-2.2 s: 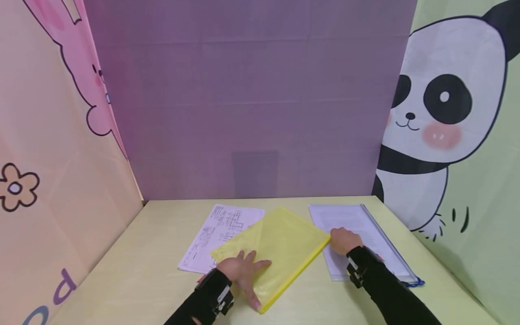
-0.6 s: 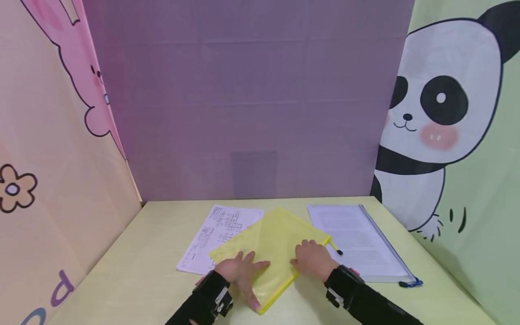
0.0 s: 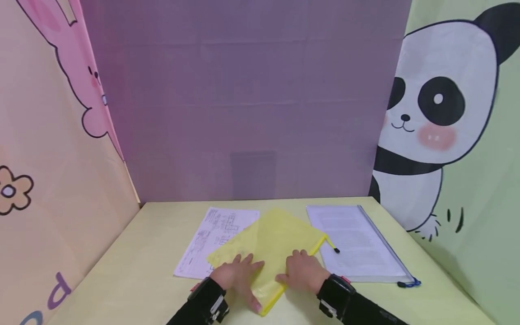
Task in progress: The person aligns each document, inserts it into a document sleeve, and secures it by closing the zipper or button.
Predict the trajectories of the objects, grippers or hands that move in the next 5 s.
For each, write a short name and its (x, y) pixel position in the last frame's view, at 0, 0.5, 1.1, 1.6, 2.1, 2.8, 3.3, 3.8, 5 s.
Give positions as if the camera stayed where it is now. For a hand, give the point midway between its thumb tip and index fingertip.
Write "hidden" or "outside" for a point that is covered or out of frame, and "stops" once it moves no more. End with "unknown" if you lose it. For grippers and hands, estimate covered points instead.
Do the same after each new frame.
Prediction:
left hand: (264, 284) (262, 279) (258, 271) (263, 269) (254, 265) (201, 245) (197, 252) (198, 250) (184, 243)
right hand: (286, 272) (286, 270) (294, 257) (279, 268) stops

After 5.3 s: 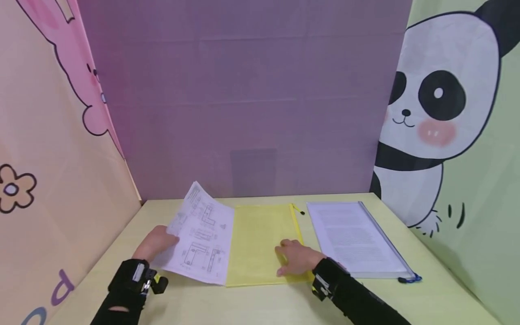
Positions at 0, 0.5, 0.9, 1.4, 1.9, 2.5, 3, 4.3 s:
yellow zippered document sleeve: (266, 242) (266, 242) (266, 242) (266, 242) (266, 242) (266, 242) (261, 242) (241, 238)
white sheet with technical drawings: (201, 234) (198, 215) (224, 215) (251, 214) (263, 214) (284, 208) (315, 203) (320, 211)
left hand: (177, 237) (176, 222) (205, 223) (232, 223) (244, 224) (252, 226) (275, 253) (266, 264)
right hand: (277, 262) (276, 262) (275, 256) (275, 223) (277, 227) (297, 223) (325, 217) (332, 223)

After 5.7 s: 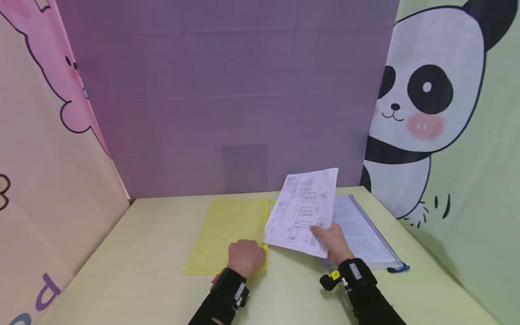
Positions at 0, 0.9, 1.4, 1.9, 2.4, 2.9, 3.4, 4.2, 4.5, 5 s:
white sheet with technical drawings: (303, 212) (296, 222) (294, 225) stops
right hand: (313, 223) (307, 228) (306, 233) (307, 234) stops

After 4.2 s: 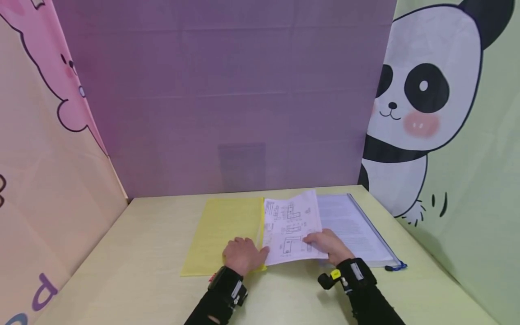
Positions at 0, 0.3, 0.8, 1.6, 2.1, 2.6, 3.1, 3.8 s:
white sheet with technical drawings: (292, 227) (290, 227) (290, 227) (289, 228) (284, 228) (285, 228) (286, 227) (280, 229)
right hand: (303, 236) (301, 235) (303, 236) (301, 236) (294, 237) (296, 237) (297, 236) (289, 239)

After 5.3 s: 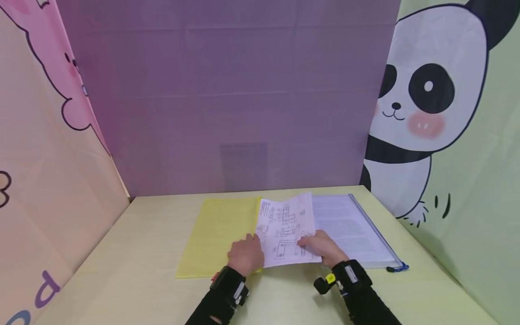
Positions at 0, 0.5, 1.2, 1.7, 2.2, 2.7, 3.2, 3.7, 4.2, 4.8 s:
white sheet with technical drawings: (285, 230) (284, 230) (286, 230) (284, 230) (282, 231) (278, 230) (269, 231) (268, 232) (267, 231) (261, 231)

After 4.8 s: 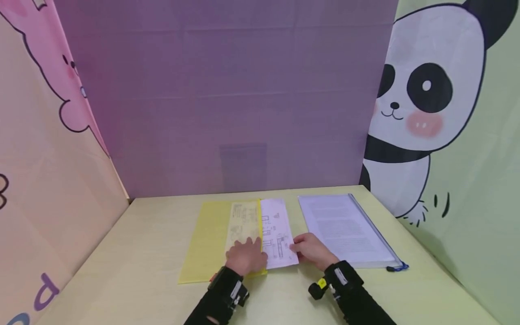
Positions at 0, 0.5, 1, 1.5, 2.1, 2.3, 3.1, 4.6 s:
white sheet with technical drawings: (261, 232) (262, 233) (258, 233) (257, 234) (257, 233) (256, 233) (249, 233) (241, 233)
right hand: (290, 247) (294, 245) (290, 248) (289, 248) (288, 247) (288, 247) (280, 248) (272, 245)

